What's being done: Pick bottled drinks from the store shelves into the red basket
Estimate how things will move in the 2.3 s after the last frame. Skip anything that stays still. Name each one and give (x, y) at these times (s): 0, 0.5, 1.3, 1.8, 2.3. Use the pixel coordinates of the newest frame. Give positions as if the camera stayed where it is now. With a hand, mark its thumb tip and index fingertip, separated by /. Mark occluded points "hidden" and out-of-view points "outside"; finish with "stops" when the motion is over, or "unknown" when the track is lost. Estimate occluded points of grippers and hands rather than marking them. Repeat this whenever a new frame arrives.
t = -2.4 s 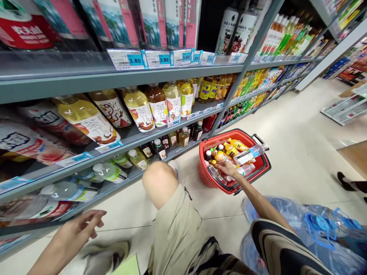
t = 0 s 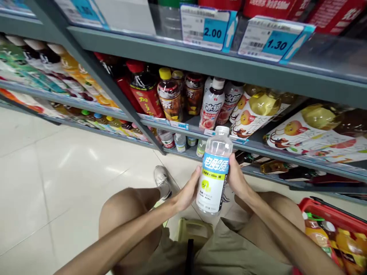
clear electrolyte drink bottle with blue and white label: (213, 173) (212, 181) (216, 172) (219, 171) (189, 151)
left hand: (200, 164)/(221, 165) (202, 169)/(220, 174) (218, 194)/(210, 171) (205, 195)/(205, 171) unknown

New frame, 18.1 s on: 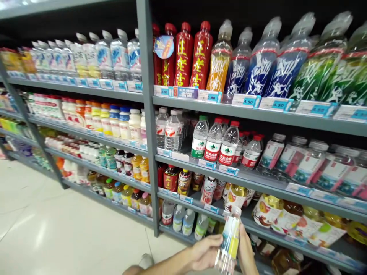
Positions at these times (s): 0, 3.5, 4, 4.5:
clear water bottle with pink, teal and yellow label: (229, 242) hidden (241, 270) outside

